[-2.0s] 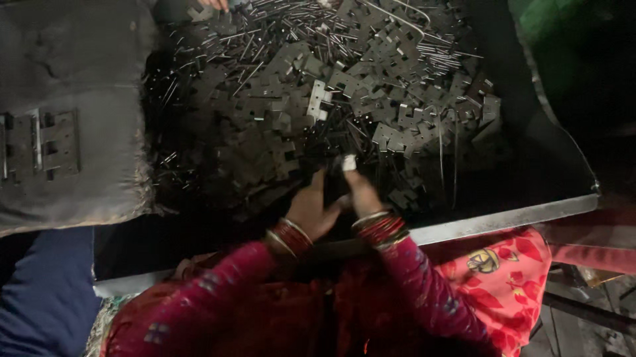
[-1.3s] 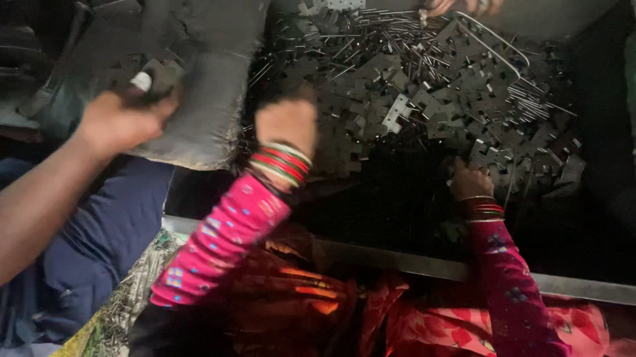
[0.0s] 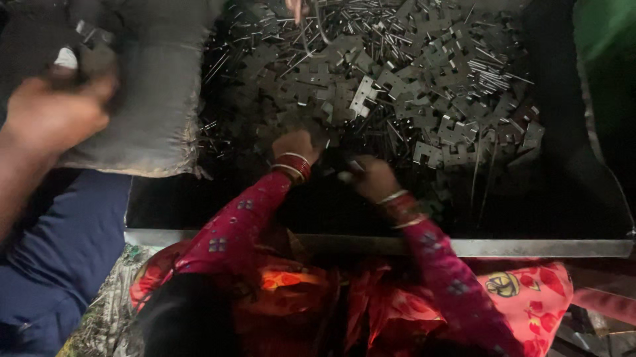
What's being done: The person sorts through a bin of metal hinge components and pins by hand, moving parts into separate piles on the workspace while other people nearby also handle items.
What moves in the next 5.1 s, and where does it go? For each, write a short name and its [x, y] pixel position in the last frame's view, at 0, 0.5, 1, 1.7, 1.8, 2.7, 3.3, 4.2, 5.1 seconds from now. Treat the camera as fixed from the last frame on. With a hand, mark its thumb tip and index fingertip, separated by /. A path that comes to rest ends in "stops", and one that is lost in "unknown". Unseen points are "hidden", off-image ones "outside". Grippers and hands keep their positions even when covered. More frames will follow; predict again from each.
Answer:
notched steel hinge leaf: [310, 131] [334, 115] [327, 100] [179, 55] [123, 53] [102, 78] [87, 95] hidden hidden
dark steel hinge leaf: [336, 162] [326, 159] [398, 163] hidden hidden hidden hidden hidden hidden
notched steel hinge leaf: hidden hidden hidden hidden hidden hidden [328, 141] [330, 120] [135, 90]
dark steel hinge leaf: hidden hidden hidden hidden hidden [461, 177] [356, 145] hidden hidden
left hand: [319, 145]/[305, 143] [316, 124]/[311, 113] [316, 104]/[318, 94] [169, 76]/[166, 80] [131, 82]/[123, 76] [321, 168]/[321, 171] [330, 135]/[325, 128] [308, 149]/[299, 146] [315, 141]/[315, 128]
right hand: [342, 177]/[351, 162] [328, 183]/[332, 167] [416, 144]/[402, 144] [411, 159]/[431, 150] [410, 161]/[432, 147] [492, 157]/[461, 150] [361, 160]/[362, 157] [377, 172]/[381, 156] [515, 142]/[469, 137]

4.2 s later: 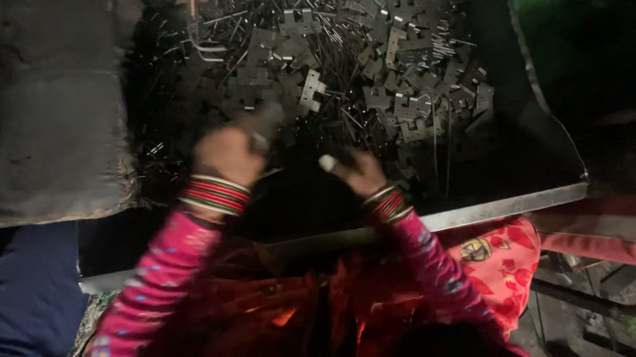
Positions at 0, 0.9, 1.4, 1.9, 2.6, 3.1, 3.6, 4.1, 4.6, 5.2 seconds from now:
notched steel hinge leaf: [264, 124] [37, 130] [37, 130] [37, 130] [37, 130] [37, 130] [37, 130] [37, 130] [37, 130] hidden
notched steel hinge leaf: hidden hidden [284, 138] [271, 124] [95, 78] [76, 77] [24, 132] stops
dark steel hinge leaf: hidden [411, 129] [320, 131] [377, 148] hidden hidden hidden hidden hidden hidden
notched steel hinge leaf: hidden hidden hidden hidden hidden hidden hidden [229, 143] [221, 132] [323, 171]
dark steel hinge leaf: hidden hidden hidden hidden hidden hidden [380, 158] [285, 171] [293, 175] [330, 171]
left hand: [254, 155]/[244, 154] [263, 145]/[260, 131] [276, 143]/[268, 126] [264, 109]/[267, 102] [100, 104]/[94, 107] [77, 87]/[44, 70] [242, 153]/[241, 149] [235, 151]/[239, 139] [237, 128]/[239, 118] [324, 189]/[315, 161]
right hand: [331, 165]/[332, 148] [450, 112]/[409, 114] [315, 133]/[322, 129] [386, 131]/[379, 130] [397, 145]/[405, 135] [385, 145]/[395, 128] [402, 126]/[368, 132] [289, 192]/[285, 172] [296, 188]/[298, 172] [342, 158]/[329, 158]

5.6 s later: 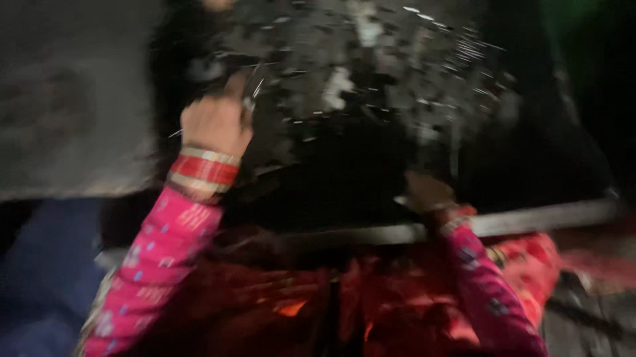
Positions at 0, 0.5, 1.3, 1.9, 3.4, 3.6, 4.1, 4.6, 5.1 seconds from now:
notched steel hinge leaf: [246, 94] outside outside outside hidden hidden hidden hidden hidden
notched steel hinge leaf: hidden hidden hidden [277, 103] [68, 110] stops
dark steel hinge leaf: hidden hidden [431, 164] [317, 152] hidden hidden hidden hidden hidden
notched steel hinge leaf: hidden hidden hidden hidden hidden hidden [269, 120] [287, 91] [342, 151]
dark steel hinge leaf: hidden hidden hidden hidden hidden [396, 145] [382, 146] [376, 131] [384, 175]
left hand: [244, 113]/[240, 79] outside [287, 142]/[290, 136] [270, 100]/[265, 81] [223, 100]/[215, 79] [281, 136]/[280, 131] [274, 139]/[273, 136] [257, 106]/[265, 81] [360, 176]/[345, 148]
right hand: [400, 201]/[410, 181] [399, 179]/[405, 167] [435, 167]/[424, 151] [325, 155]/[328, 153] [380, 176]/[391, 167] [432, 163]/[430, 142] [366, 152]/[369, 147] [359, 144]/[364, 138] [386, 157]/[373, 157]

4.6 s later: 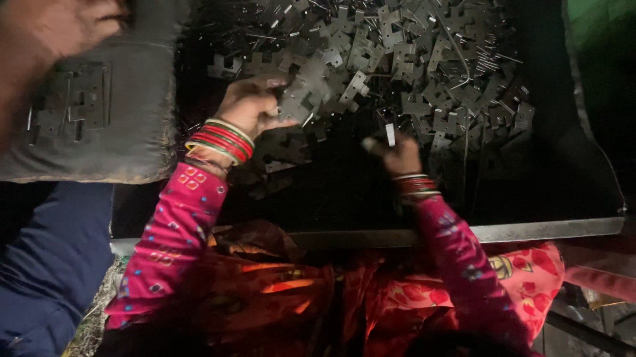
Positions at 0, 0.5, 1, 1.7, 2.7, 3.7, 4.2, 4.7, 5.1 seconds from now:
notched steel hinge leaf: [304, 91] [355, 153] [327, 133] [178, 50] [102, 61] hidden hidden hidden hidden
dark steel hinge leaf: [388, 135] [393, 179] hidden hidden hidden hidden hidden hidden hidden
notched steel hinge leaf: hidden hidden hidden hidden [282, 121] [345, 164] [366, 149] [288, 126] [221, 107]
dark steel hinge leaf: hidden hidden hidden [406, 175] [398, 151] [358, 168] hidden hidden hidden
dark steel hinge leaf: hidden hidden hidden hidden hidden hidden [434, 203] [430, 174] [428, 186]
left hand: [275, 104]/[284, 80] [372, 178]/[358, 150] [318, 136]/[322, 125] [181, 86]/[167, 61] [301, 149]/[300, 144] [352, 169]/[345, 156] [346, 158]/[359, 126] [179, 56]/[152, 20] [199, 54]/[173, 19]
right hand: [370, 146]/[375, 141] [397, 161]/[383, 160] [412, 214]/[403, 200] [431, 161]/[429, 162] [385, 159]/[390, 149] [364, 166]/[356, 160] [441, 209]/[445, 187] [458, 170]/[461, 163] [449, 162]/[429, 162]

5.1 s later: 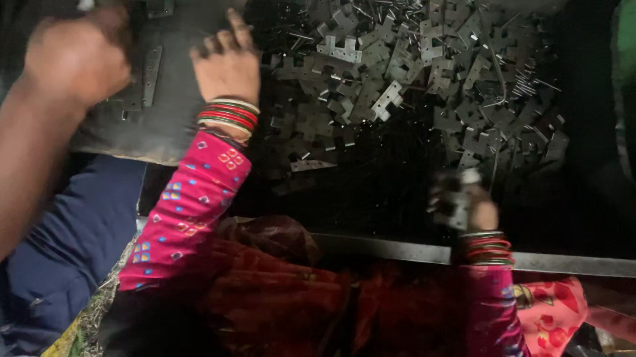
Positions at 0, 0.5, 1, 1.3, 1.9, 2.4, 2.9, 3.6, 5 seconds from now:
notched steel hinge leaf: [255, 100] [173, 66] [173, 66] [173, 66] hidden hidden hidden hidden hidden
notched steel hinge leaf: hidden hidden hidden hidden [303, 114] [362, 146] [362, 146] [391, 198] [161, 83]
dark steel hinge leaf: [449, 202] [408, 207] [395, 209] [397, 211] [396, 211] [393, 201] [394, 206] [402, 198] hidden
left hand: [241, 47]/[223, 10] [233, 50]/[204, 13] [317, 145]/[316, 133] [305, 129]/[304, 125] [311, 135]/[312, 128] [350, 139]/[362, 129] [360, 142]/[362, 134] [398, 208]/[391, 186] [207, 72]/[188, 46]
right hand: [474, 181]/[453, 179] [401, 217]/[409, 199] [408, 221]/[398, 203] [407, 217]/[397, 204] [397, 217]/[399, 206] [404, 208]/[400, 200] [401, 212]/[400, 204] [417, 196]/[412, 183] [479, 187]/[476, 166]

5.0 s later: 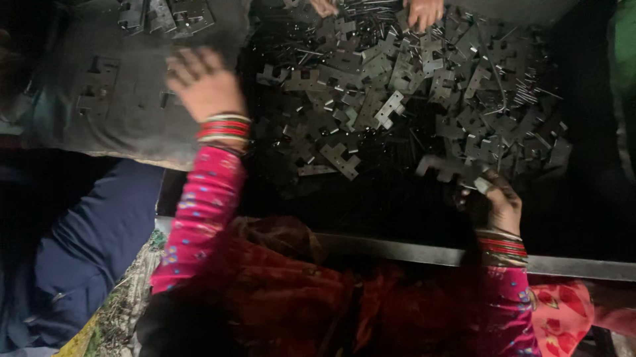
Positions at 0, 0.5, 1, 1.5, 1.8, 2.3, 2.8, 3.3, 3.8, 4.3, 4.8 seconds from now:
dark steel hinge leaf: [452, 172] [501, 196] [428, 199] [531, 205] [442, 205] [467, 199] [424, 187] hidden hidden hidden hidden
notched steel hinge leaf: [341, 161] [344, 160] [347, 156] [352, 166] [356, 166] [372, 145] [398, 180] [384, 148] [231, 62] [167, 56] [177, 80]
left hand: [222, 76]/[205, 52] [350, 169]/[350, 162] [351, 171]/[352, 165] [355, 169]/[358, 156] [354, 172]/[361, 162] [375, 154]/[373, 138] [402, 188]/[400, 181] [364, 166]/[373, 139] [231, 91]/[225, 86] [172, 56]/[153, 49] [327, 168]/[324, 171]
right hand: [485, 186]/[481, 166] [527, 185]/[512, 180] [431, 204]/[441, 204] [546, 190]/[533, 185] [434, 206]/[431, 204] [454, 194]/[449, 189] [422, 188]/[415, 178] [451, 204]/[467, 193] [446, 209]/[456, 179] [431, 211]/[445, 192] [533, 197]/[514, 191]

